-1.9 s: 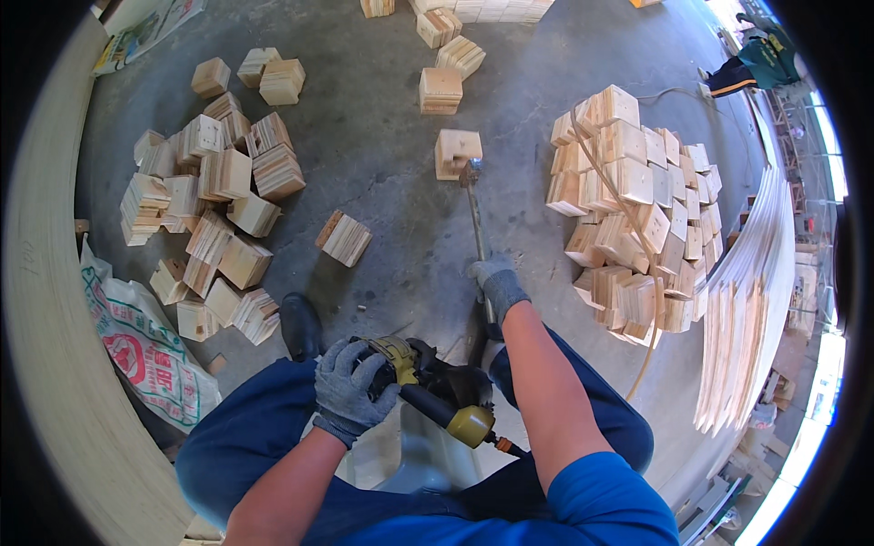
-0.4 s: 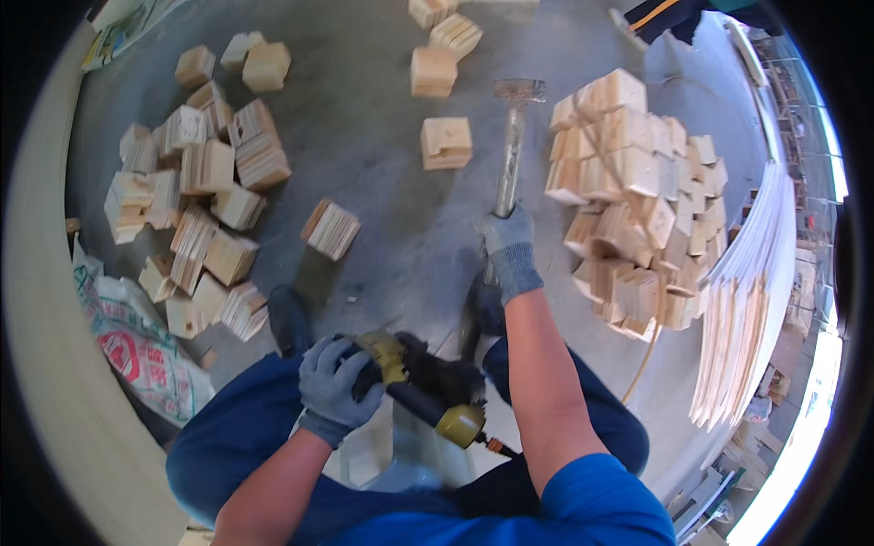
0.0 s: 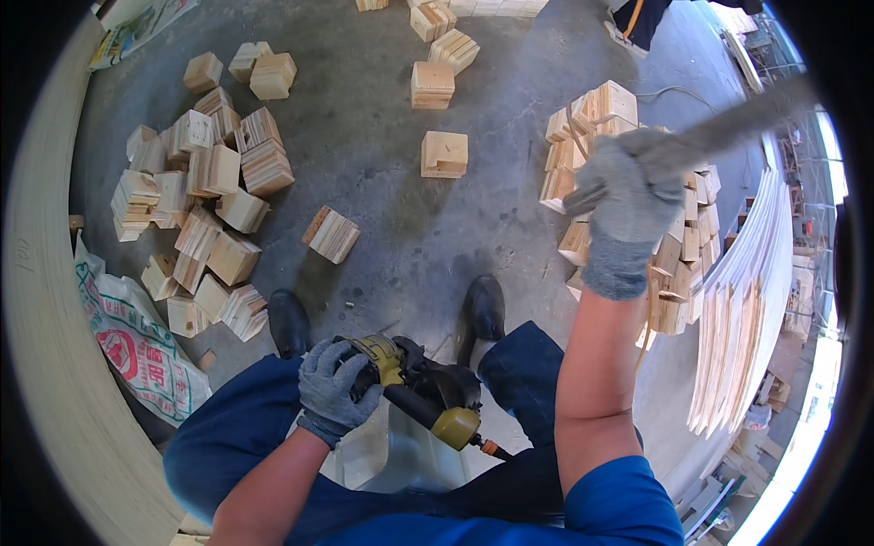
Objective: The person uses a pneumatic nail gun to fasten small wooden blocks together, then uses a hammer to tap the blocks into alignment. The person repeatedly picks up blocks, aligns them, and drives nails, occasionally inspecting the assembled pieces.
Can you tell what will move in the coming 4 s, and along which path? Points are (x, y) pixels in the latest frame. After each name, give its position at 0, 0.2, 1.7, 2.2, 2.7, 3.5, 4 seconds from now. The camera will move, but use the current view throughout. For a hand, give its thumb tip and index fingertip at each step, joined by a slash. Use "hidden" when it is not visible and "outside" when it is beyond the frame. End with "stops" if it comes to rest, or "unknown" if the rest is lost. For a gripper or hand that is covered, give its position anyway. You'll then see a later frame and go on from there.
yellow and black pneumatic nail gun: (407, 379) (404, 376) (404, 386) (387, 378) (390, 378) (393, 381) (398, 375)
metal-handled hammer: (717, 132) (654, 165) (539, 264) stops
layered wooden block: (330, 235) (330, 235) (330, 235) (320, 233) (349, 248) (406, 265) (371, 246)
right hand: (597, 151)/(607, 149) (522, 184)/(530, 183) (452, 260)/(460, 234) (330, 272)/(330, 218) (364, 263)/(374, 229) (419, 271)/(446, 229) (382, 267)/(402, 225)

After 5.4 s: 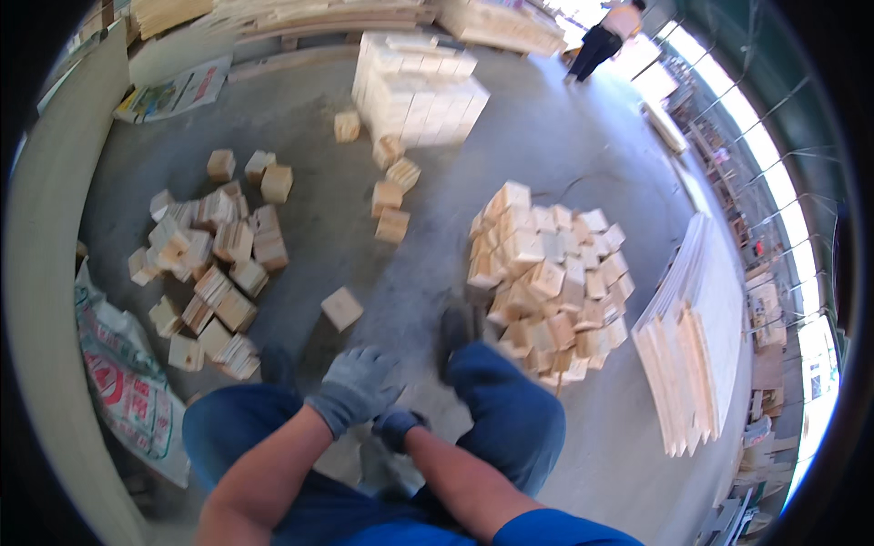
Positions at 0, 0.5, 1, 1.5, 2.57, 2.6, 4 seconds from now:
yellow and black pneumatic nail gun: hidden (356, 405) (382, 376) (407, 336) (381, 304) (388, 305) (408, 363)
left hand: (403, 393)/(398, 361) (430, 405)/(436, 387) (413, 402)/(418, 388) (414, 392)/(418, 383) (407, 398)/(409, 389) (406, 394)/(408, 386) (419, 402)/(416, 391)
right hand: (380, 425)/(378, 415) (398, 422)/(397, 404) (439, 407)/(439, 391) (438, 393)/(438, 380) (380, 335)/(384, 329) (379, 333)/(383, 329) (406, 387)/(408, 385)

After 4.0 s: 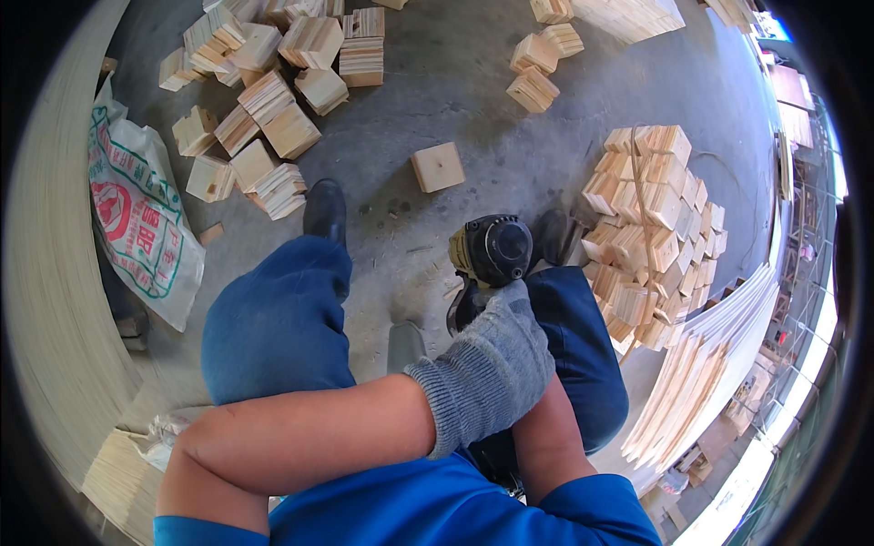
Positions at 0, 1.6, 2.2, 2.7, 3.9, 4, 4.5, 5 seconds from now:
yellow and black pneumatic nail gun: (488, 262) (490, 275) (484, 277) (487, 276) (504, 272) (505, 274) (506, 276) (517, 276)
left hand: (520, 373)/(521, 354) (472, 397)/(484, 367) (492, 396)/(500, 373) (500, 402)/(502, 389) (494, 401)/(498, 384) (496, 401)/(500, 385) (496, 400)/(499, 384) (487, 414)/(494, 394)
right hand: (474, 289)/(477, 286) (480, 288)/(484, 275) (474, 291)/(477, 291) (474, 298)/(475, 285) (507, 276)/(506, 276) (510, 279)/(510, 278) (516, 278)/(514, 277) (526, 278)/(522, 275)

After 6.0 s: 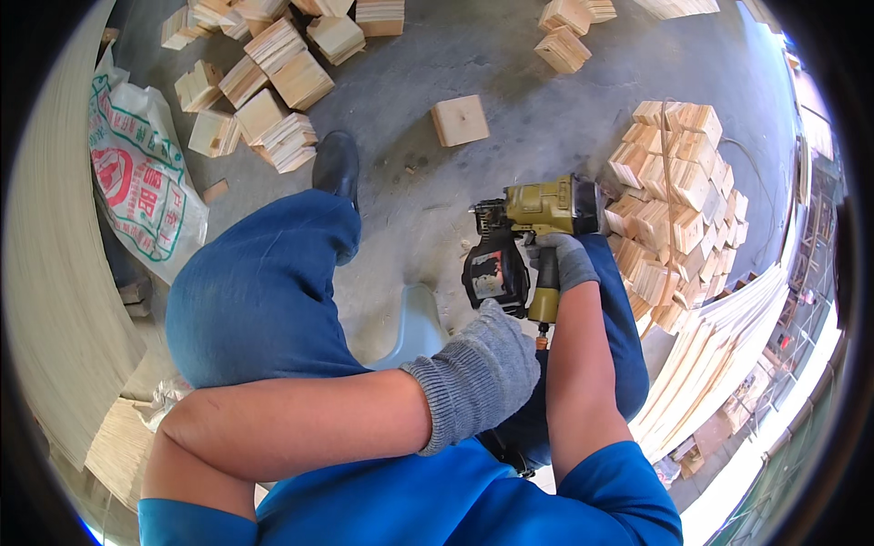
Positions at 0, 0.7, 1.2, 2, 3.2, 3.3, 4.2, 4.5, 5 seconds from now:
yellow and black pneumatic nail gun: (533, 232) (509, 237) (503, 239) (487, 221) (506, 217) (495, 217) stops
layered wooden block: (459, 120) (459, 120) (459, 120) outside hidden hidden hidden hidden hidden
left hand: (501, 381)/(507, 364) (449, 174)/(434, 106) (447, 148)/(440, 101) unknown
right hand: (536, 235)/(532, 234) (496, 250)/(497, 236) (494, 247)/(493, 238) (473, 208)/(472, 192) (486, 212)/(483, 188) (479, 214)/(476, 189) (486, 225)/(484, 195) (481, 227)/(478, 197) (485, 234)/(480, 201)

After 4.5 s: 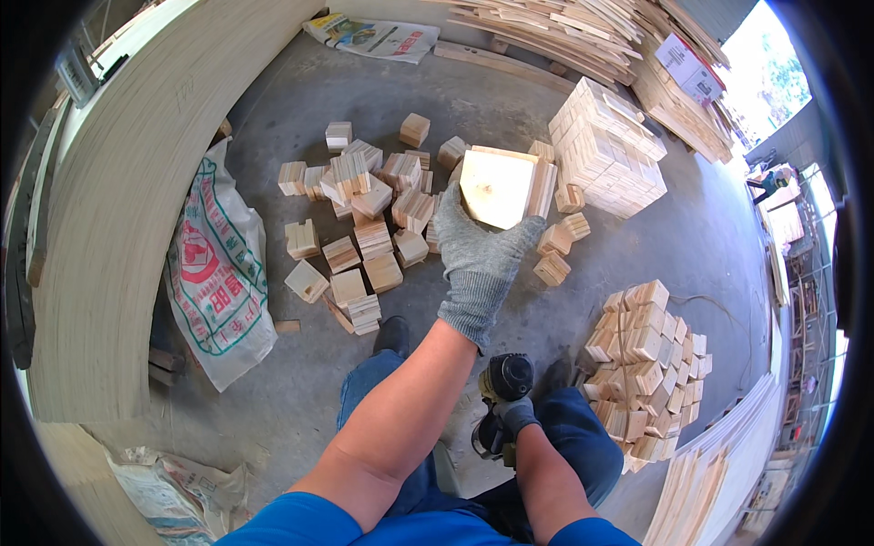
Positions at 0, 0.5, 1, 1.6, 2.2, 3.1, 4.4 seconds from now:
layered wooden block: (504, 187) (507, 185) (524, 184) (518, 180) (517, 185) (520, 189) (501, 265)
left hand: (539, 222)/(477, 180) (542, 228)/(471, 174) (543, 239)/(472, 174) (538, 234)/(473, 170) (534, 234)/(469, 173) (535, 236)/(472, 174) (497, 289)/(468, 250)

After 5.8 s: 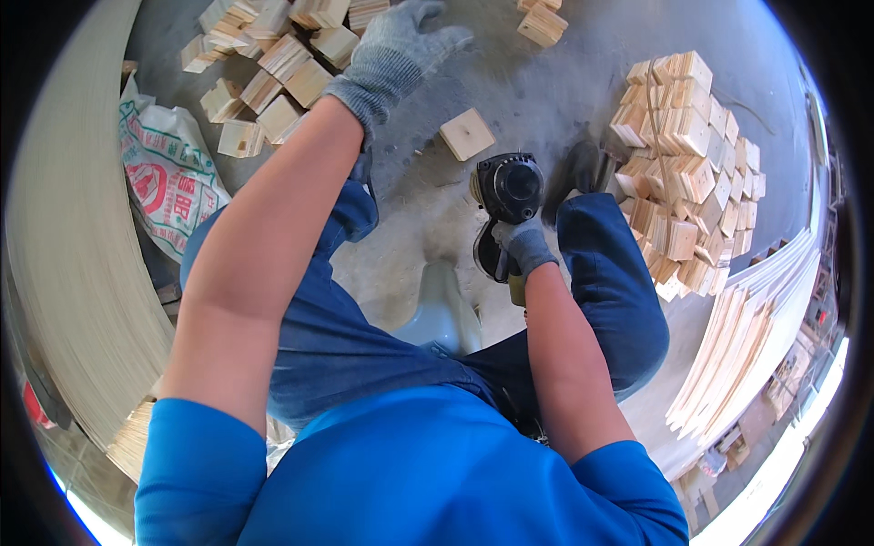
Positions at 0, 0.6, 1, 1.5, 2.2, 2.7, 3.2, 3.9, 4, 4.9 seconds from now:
yellow and black pneumatic nail gun: (507, 207) (540, 207) (533, 173) (534, 161) (549, 201) (545, 207) (531, 217) (531, 225) (532, 225) (525, 199)
layered wooden block: (467, 134) (467, 134) (467, 134) (467, 134) (467, 134) (467, 134) (467, 134) (477, 140) (476, 140) outside
left hand: (462, 41)/(430, 13) outside outside outside outside outside (400, 2)/outside (472, 171)/(454, 121) (472, 171)/(455, 122) (512, 71)/outside
right hand: (499, 226)/(494, 212) (522, 231)/(527, 217) (514, 200)/(521, 191) (512, 183)/(515, 175) (530, 227)/(535, 218) (527, 232)/(534, 223) (520, 243)/(522, 239) (523, 234)/(520, 221) (523, 234)/(521, 221) (510, 220)/(512, 218)

